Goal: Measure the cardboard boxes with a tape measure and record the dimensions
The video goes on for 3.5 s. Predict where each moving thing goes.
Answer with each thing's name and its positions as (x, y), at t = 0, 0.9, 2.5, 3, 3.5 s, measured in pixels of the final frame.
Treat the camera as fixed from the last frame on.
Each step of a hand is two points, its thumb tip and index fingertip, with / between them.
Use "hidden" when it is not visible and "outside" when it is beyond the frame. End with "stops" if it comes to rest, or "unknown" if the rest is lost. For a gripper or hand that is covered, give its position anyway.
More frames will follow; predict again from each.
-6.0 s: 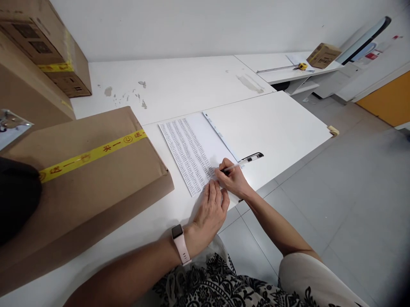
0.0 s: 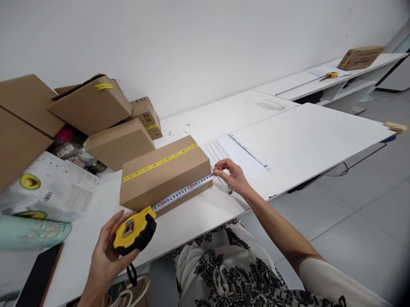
yellow and black tape measure: (135, 232) (108, 214) (96, 226) (222, 283) (252, 247)
cardboard box with yellow tape stripe: (165, 175) (182, 186) (179, 193) stops
left hand: (141, 239)/(122, 212) (98, 213)/(112, 199) (73, 227)/(84, 227) outside/(213, 247) (239, 261)/(252, 221)
right hand: (214, 172)/(216, 168) (216, 153)/(219, 154) (202, 158)/(209, 161) (171, 148)/(176, 150) (171, 159)/(177, 160)

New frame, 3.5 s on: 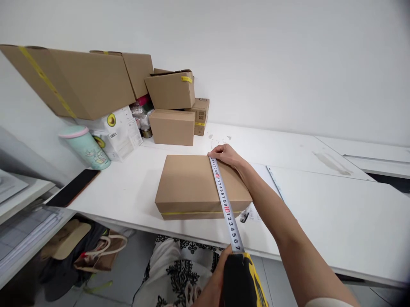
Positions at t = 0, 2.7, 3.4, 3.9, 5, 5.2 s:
black and clear pen: (246, 213) (246, 213) (246, 213) (246, 213) (246, 213) (254, 210)
yellow and black tape measure: (243, 281) hidden (197, 256) (200, 266) (220, 232) (218, 223)
cardboard box with yellow tape stripe: (202, 186) (206, 170) (199, 166) stops
right hand: (208, 155)/(212, 158) (233, 151)/(235, 140) (208, 142)/(209, 144) (205, 142)/(212, 145) (254, 194)/(259, 201) (250, 199)/(251, 198)

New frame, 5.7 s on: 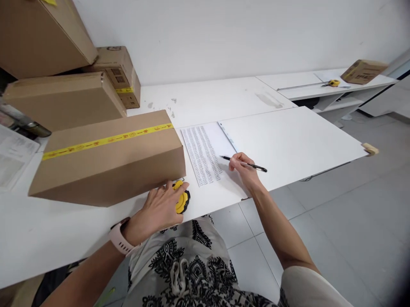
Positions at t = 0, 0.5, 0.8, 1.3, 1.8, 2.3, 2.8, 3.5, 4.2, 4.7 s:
yellow and black tape measure: (181, 197) (173, 200) stops
left hand: (177, 209)/(186, 183) (230, 222)/(229, 192) (225, 201)/(228, 183) stops
right hand: (231, 158)/(231, 162) (225, 163)/(226, 168) (223, 164)/(227, 169) (224, 167)/(230, 172) (223, 168)/(229, 172) (222, 169)/(230, 173) (224, 168)/(230, 172) stops

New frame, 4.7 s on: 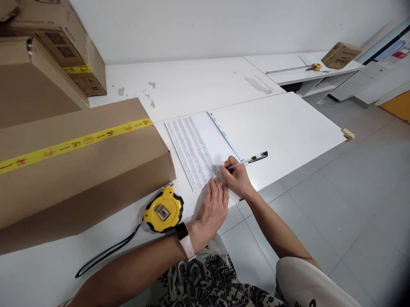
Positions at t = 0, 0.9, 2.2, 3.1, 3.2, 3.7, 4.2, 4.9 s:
black and clear pen: (243, 162) (244, 162) (252, 164) (217, 199) stops
yellow and black tape measure: (163, 211) (163, 211) (163, 211) (164, 219) (165, 228) outside (40, 301) outside
left hand: (222, 202)/(225, 183) (222, 202)/(226, 184) (222, 202)/(225, 184) (172, 232)/(154, 207) (169, 245)/(151, 214) outside/(49, 281) unknown
right hand: (221, 167)/(227, 171) (221, 168)/(228, 171) (224, 163)/(229, 166) (197, 187)/(189, 184) (188, 201)/(182, 200) (167, 243)/(169, 231) (180, 130)/(190, 132) (165, 163)/(166, 158)

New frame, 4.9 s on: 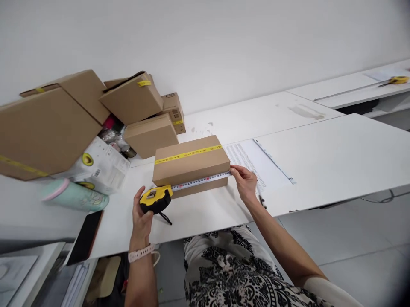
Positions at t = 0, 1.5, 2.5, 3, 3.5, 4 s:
yellow and black tape measure: (156, 200) (153, 205) (118, 255) (118, 255) (120, 259) (109, 258)
cardboard box with yellow tape stripe: (191, 165) (203, 188) (206, 187) (206, 187) (205, 188) (200, 189)
left hand: (153, 209)/(145, 188) (147, 203)/(150, 201) (102, 265)/(109, 251) (103, 266)/(108, 251) (111, 269)/(107, 250) (84, 265)/(103, 250)
right hand: (230, 168)/(229, 167) (222, 155)/(216, 152) (219, 158)/(214, 157) (219, 158)/(214, 156) (220, 158)/(214, 156) (228, 195)/(220, 174)

